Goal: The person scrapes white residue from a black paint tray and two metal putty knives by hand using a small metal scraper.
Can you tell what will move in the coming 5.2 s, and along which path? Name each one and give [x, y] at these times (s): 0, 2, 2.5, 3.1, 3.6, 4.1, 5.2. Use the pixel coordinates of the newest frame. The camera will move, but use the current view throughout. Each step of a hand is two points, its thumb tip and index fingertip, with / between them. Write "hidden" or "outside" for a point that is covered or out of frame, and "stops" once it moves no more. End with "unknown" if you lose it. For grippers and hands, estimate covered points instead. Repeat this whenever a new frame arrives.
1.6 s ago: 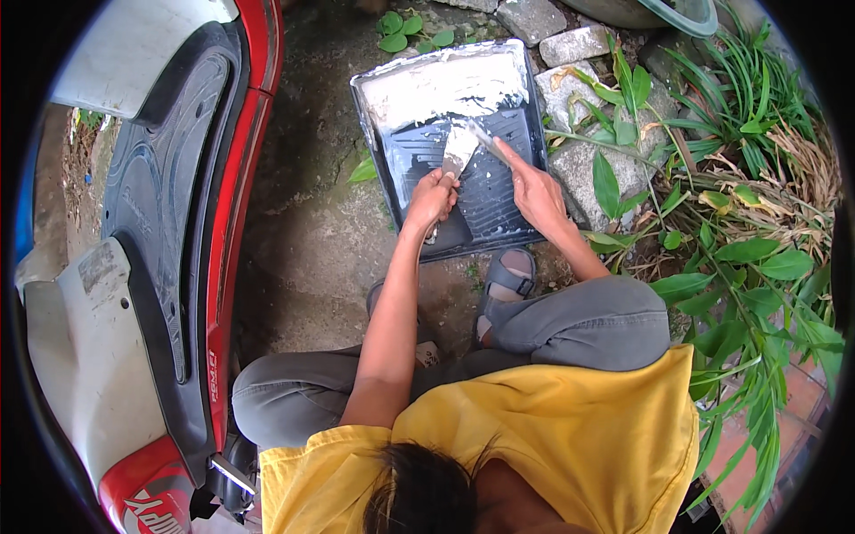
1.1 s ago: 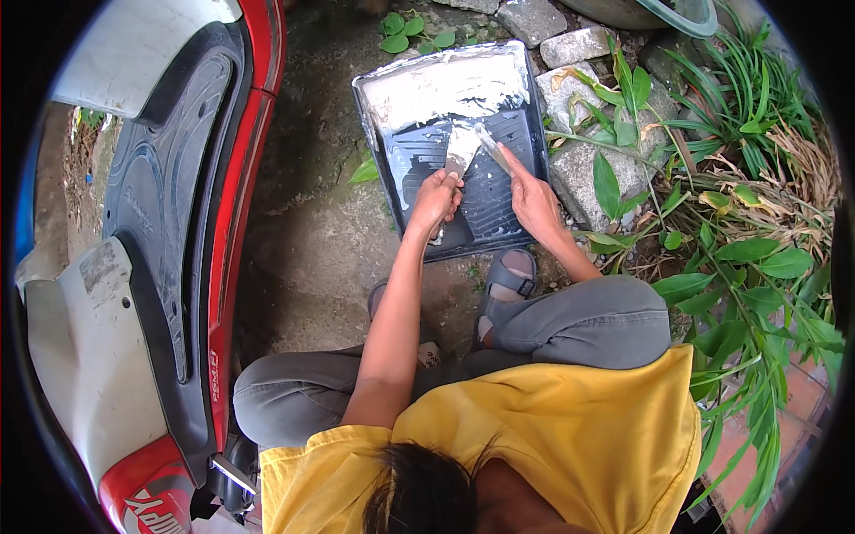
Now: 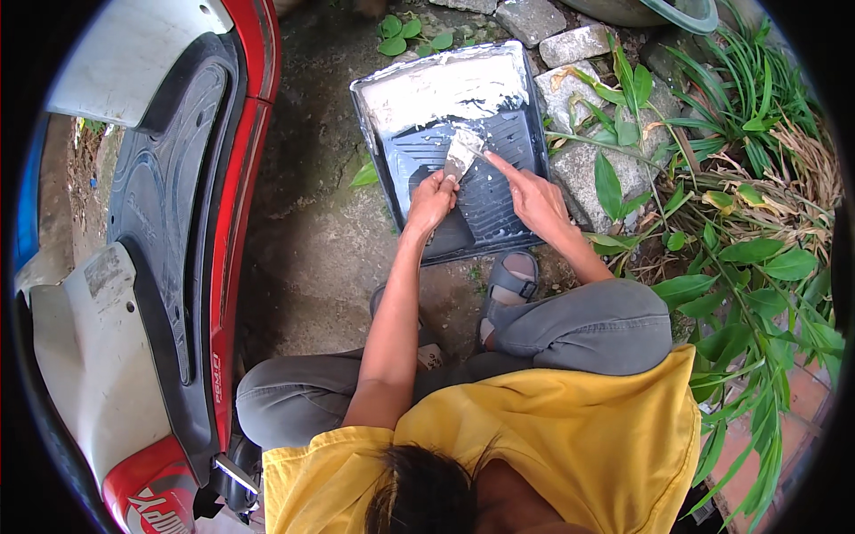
metal putty knife with dark handle: [452, 175] [448, 172] [452, 174] [453, 174] [452, 175] [450, 152] [776, 87]
metal scraper with dark handle: [497, 164] [515, 157] [516, 177] [514, 171] [514, 164] [543, 128] [776, 115]
left hand: [451, 172]/[455, 187] [449, 171]/[450, 183] [452, 169]/[456, 183] [453, 170]/[456, 184] [452, 173]/[454, 189] [451, 151]/[452, 168] [764, 40]/[779, 141]
right hand: [517, 178]/[494, 147] [516, 165]/[489, 142] [530, 189]/[508, 169] [523, 182]/[502, 159] [520, 171]/[500, 152] [546, 122]/[531, 109] unknown

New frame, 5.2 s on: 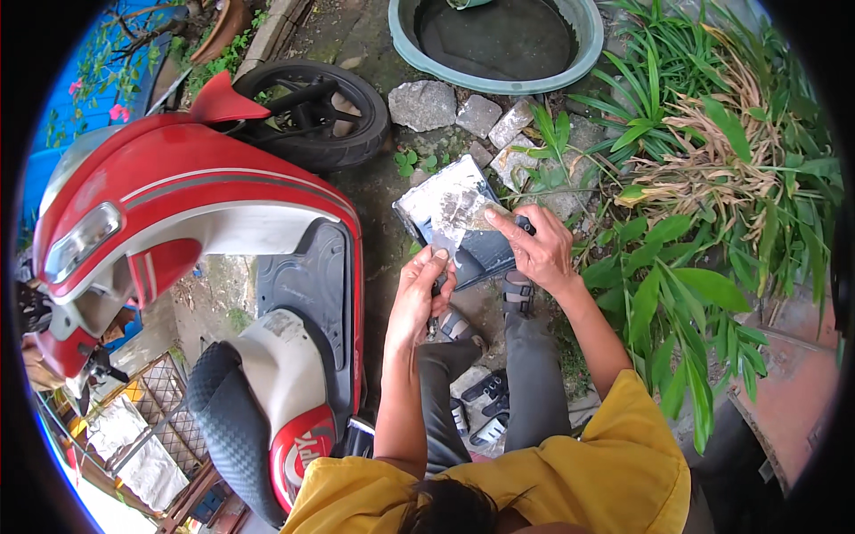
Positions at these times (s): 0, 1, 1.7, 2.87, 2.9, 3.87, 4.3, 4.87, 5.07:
metal putty knife with dark handle: [440, 260] outside outside outside outside outside outside stops
metal scraper with dark handle: [502, 219] outside outside outside outside outside [263, 532] [258, 507] outside
left hand: [443, 245]/[451, 263] [206, 531]/outside outside outside outside outside outside stops
right hand: [516, 229]/[487, 211] [420, 529]/outside outside outside outside outside [261, 470]/[259, 467] [260, 510]/[258, 506] outside

